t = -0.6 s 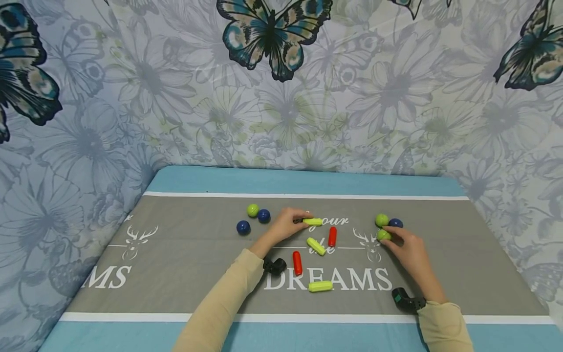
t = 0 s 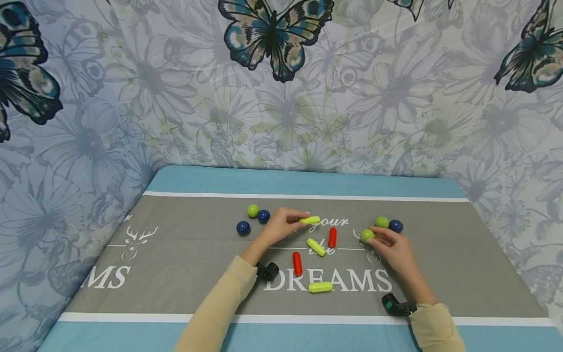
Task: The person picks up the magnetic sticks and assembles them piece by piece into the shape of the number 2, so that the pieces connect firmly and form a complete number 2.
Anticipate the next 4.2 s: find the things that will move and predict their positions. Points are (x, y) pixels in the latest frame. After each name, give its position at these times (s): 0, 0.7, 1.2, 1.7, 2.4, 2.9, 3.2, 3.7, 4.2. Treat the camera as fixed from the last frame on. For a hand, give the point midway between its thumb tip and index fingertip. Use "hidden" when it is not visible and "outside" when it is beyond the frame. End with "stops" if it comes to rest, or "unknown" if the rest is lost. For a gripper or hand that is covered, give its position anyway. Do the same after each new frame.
green magnetic ball: (367, 236) (334, 225) (329, 226) (329, 223) (328, 216) stops
blue magnetic ball: (264, 217) (264, 217) (264, 217) (264, 217) (264, 215) (263, 214) (264, 213) (271, 214) (286, 211)
left hand: (301, 221) (302, 226) (304, 226) (302, 222) (264, 207) (262, 213) (264, 212) (268, 212) (282, 210)
right hand: (361, 234) (330, 224) (324, 224) (321, 221) (321, 215) stops

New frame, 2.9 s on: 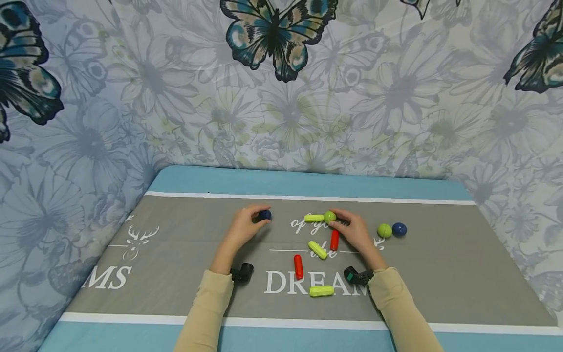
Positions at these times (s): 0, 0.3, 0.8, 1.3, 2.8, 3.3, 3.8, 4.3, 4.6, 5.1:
blue magnetic ball: (265, 215) (266, 214) (273, 215) (288, 212) (298, 218) stops
left hand: (263, 214) (266, 213) (269, 214) (284, 211) (303, 219) stops
right hand: (323, 217) (323, 216) (323, 216) (322, 217) (326, 217) (325, 238) (328, 232) (326, 232) (325, 227) (325, 217)

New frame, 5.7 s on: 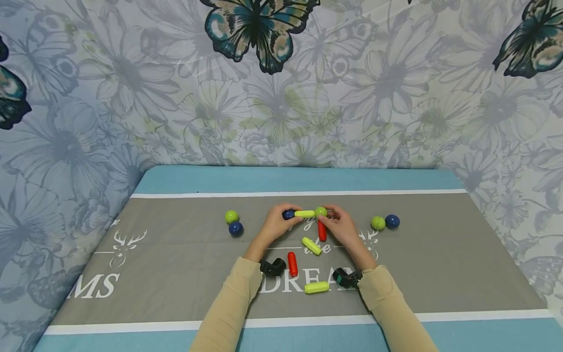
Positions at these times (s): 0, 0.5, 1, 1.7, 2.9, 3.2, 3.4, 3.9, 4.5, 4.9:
blue magnetic ball: (236, 229) (236, 229) (236, 229) (218, 238) (309, 234) (315, 241) (318, 242) stops
left hand: (296, 215) (295, 215) (268, 216) (217, 237) (305, 232) (311, 240) (313, 242) stops

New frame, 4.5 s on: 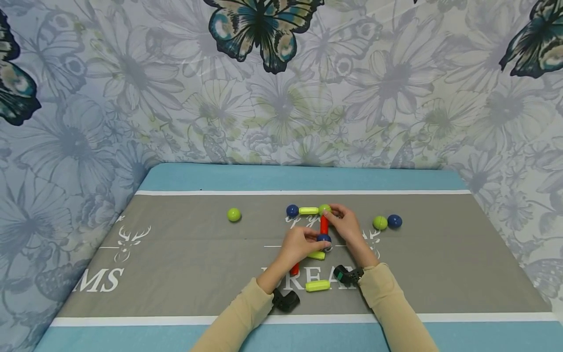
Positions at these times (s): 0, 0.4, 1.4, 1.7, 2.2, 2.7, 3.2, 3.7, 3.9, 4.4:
yellow-green magnetic stick: (316, 255) (316, 255) (308, 249) (303, 240) (308, 239) stops
green magnetic ball: (234, 214) (234, 214) (234, 214) (234, 214) (234, 214) (234, 214) (235, 215) (237, 216) (236, 215) (245, 217)
left hand: (319, 240) (318, 238) (299, 250) (294, 241) (300, 240) (299, 238) (256, 209) (235, 216) (232, 214) (244, 216)
right hand: (319, 208) (319, 213) (319, 214) (319, 215) (320, 212) (315, 234) stops

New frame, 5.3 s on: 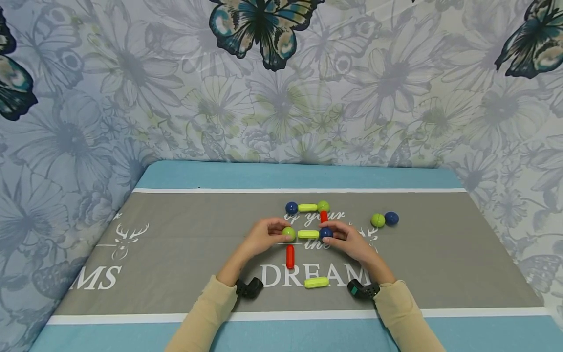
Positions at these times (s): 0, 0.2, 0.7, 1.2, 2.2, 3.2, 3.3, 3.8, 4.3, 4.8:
left hand: (284, 232) (287, 233) (285, 232) (285, 233) (286, 233) (282, 250) (285, 253) (285, 253) (285, 249) (282, 241)
right hand: (315, 233) (316, 233) (315, 232) (314, 231) (296, 233) stops

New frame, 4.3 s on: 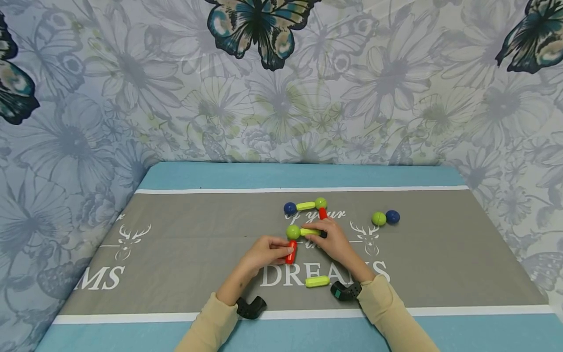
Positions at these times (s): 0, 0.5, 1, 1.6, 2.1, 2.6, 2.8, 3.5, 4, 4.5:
blue magnetic ball: (392, 217) (392, 217) (392, 217) (392, 217) (392, 217) (392, 215) (397, 213) (317, 251) (301, 269) (298, 269)
left hand: (285, 248) (283, 240) (286, 233) stops
right hand: (296, 231) (296, 231) (296, 231) (310, 219) (389, 202) (383, 213) (388, 210) (309, 247) (292, 265) (288, 263)

